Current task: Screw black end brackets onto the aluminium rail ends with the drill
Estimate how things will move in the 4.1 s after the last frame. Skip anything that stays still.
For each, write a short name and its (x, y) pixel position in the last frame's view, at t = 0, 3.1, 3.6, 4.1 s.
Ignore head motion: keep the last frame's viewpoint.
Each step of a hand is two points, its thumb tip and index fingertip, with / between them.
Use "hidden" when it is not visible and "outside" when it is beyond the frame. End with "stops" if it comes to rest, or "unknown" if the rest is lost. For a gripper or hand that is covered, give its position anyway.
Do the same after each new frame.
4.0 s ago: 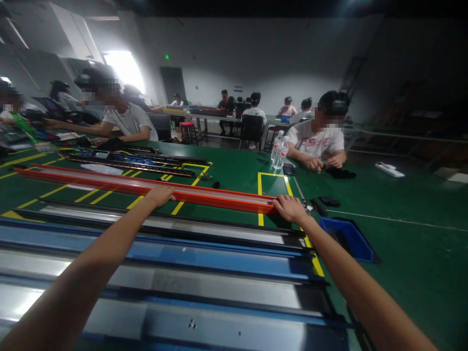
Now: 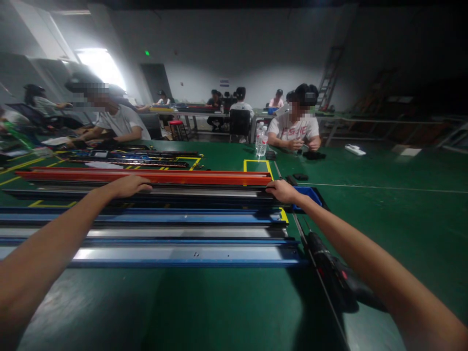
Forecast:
black-edged silver rail: (150, 194) (139, 279) (139, 289) (153, 287)
right hand: (264, 192)/(266, 191) (280, 263)/(274, 265) (280, 273)/(273, 276) (280, 248)/(274, 240)

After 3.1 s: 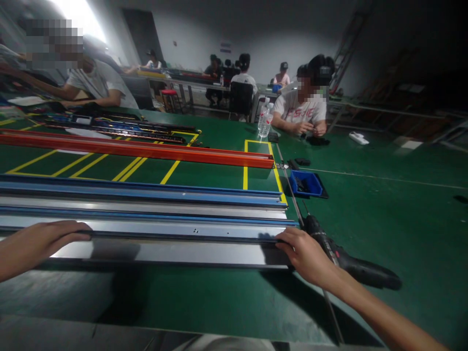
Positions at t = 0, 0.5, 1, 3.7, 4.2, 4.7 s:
black-edged silver rail: (139, 252) (140, 259) (163, 250) stops
blue aluminium rail: (139, 192) (139, 192) (139, 192) (144, 173) (149, 169) (151, 168)
right hand: (280, 242)/(273, 244) (278, 250)/(271, 252) (282, 229)/(276, 221) (259, 185)/(260, 180) (259, 182)/(260, 178) (259, 179)/(260, 175)

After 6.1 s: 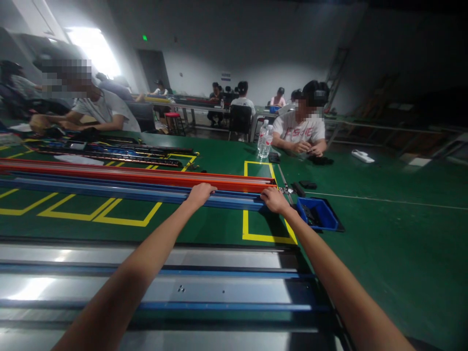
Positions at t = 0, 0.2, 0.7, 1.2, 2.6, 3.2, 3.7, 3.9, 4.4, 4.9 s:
black-edged silver rail: (121, 256) (121, 256) (121, 256) (121, 256) (121, 256) (121, 256) (111, 259) (113, 257) (116, 255) (125, 244)
left hand: (215, 197)/(214, 191) (215, 196)/(214, 190) (215, 193)/(213, 190) (213, 187)/(214, 181) (211, 185)/(213, 189) (231, 217)/(237, 209) (200, 249)/(212, 242) (196, 246)/(209, 245) (192, 245)/(207, 242) (196, 236)/(209, 235)
right hand: (260, 199)/(261, 193) (261, 195)/(263, 191) (260, 192)/(260, 184) (261, 191)/(259, 184) (261, 189)/(260, 186) (257, 192)/(259, 188) (266, 255)/(259, 238) (264, 258)/(256, 238) (264, 255)/(257, 235) (263, 248)/(256, 232)

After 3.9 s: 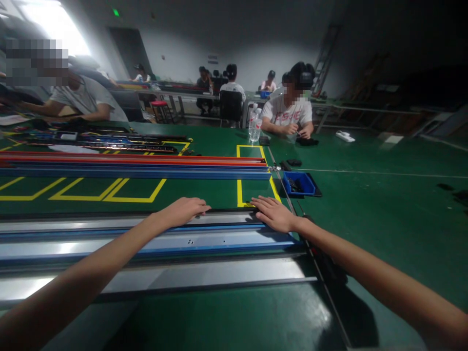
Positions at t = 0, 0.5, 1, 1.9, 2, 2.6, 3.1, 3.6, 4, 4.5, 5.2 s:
black-edged silver rail: (132, 221) (133, 221) (138, 213) (139, 209) (140, 207) (142, 205) (142, 204) (143, 201) (143, 200) (143, 198) (142, 193)
left hand: (200, 212)/(210, 212) (196, 212)/(208, 210) (198, 205)/(209, 205) (201, 202)/(210, 202) (202, 200)/(210, 200) (202, 198)/(211, 197) (202, 197)/(212, 196) (204, 195)/(212, 194) (203, 194)/(212, 192) (203, 192)/(212, 191) (205, 188)/(213, 188)
right hand: (255, 215)/(249, 203) (255, 213)/(250, 202) (255, 209)/(249, 200) (254, 204)/(249, 197) (254, 203)/(249, 196) (253, 201)/(248, 194) (253, 199)/(248, 193) (253, 197)/(248, 191) (252, 195)/(249, 190) (252, 194)/(249, 188) (251, 191)/(249, 187)

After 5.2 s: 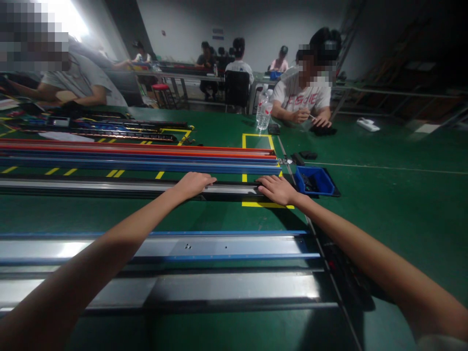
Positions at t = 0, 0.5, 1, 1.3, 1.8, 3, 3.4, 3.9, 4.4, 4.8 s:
black-edged silver rail: (137, 187) (138, 184) (137, 181) (137, 180) (138, 178) (140, 176) (141, 175) (143, 176) (144, 175) (148, 173)
left hand: (205, 184)/(215, 183) (206, 181)/(216, 181) (206, 179)/(216, 178) (206, 178)/(216, 177) (207, 176)/(216, 176) (212, 172)/(213, 175) (210, 172)/(213, 175) (209, 173)/(212, 176) (210, 171)/(213, 174) (212, 170)/(216, 161)
right hand: (258, 188)/(256, 183) (258, 186)/(257, 182) (258, 184)/(257, 180) (258, 183)/(257, 180) (258, 181)/(257, 178) (258, 177)/(258, 174) (258, 177)/(260, 175) (258, 177)/(260, 176) (258, 176)/(259, 171) (257, 174)/(258, 166)

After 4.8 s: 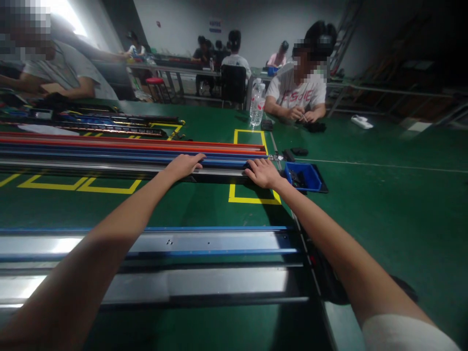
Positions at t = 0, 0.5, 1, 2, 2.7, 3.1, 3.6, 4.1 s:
black-edged silver rail: (130, 168) (129, 166) (120, 165) (104, 169) stops
blue-edged silver rail: (137, 243) (137, 243) (137, 243) (138, 242) (140, 235) (139, 230) (136, 229) (133, 225)
left hand: (200, 166)/(205, 157) (201, 163)/(203, 153) (202, 171)/(200, 167) (182, 231)/(180, 226) (184, 229)/(181, 220) (185, 221)/(180, 217) (187, 217)/(180, 213) (188, 213)/(180, 210)
right hand: (245, 170)/(247, 162) (246, 167)/(248, 163) (247, 179)/(251, 172) (252, 221)/(254, 203) (251, 213)/(253, 200) (250, 210)/(253, 198) (249, 208)/(253, 196) (248, 205)/(252, 194)

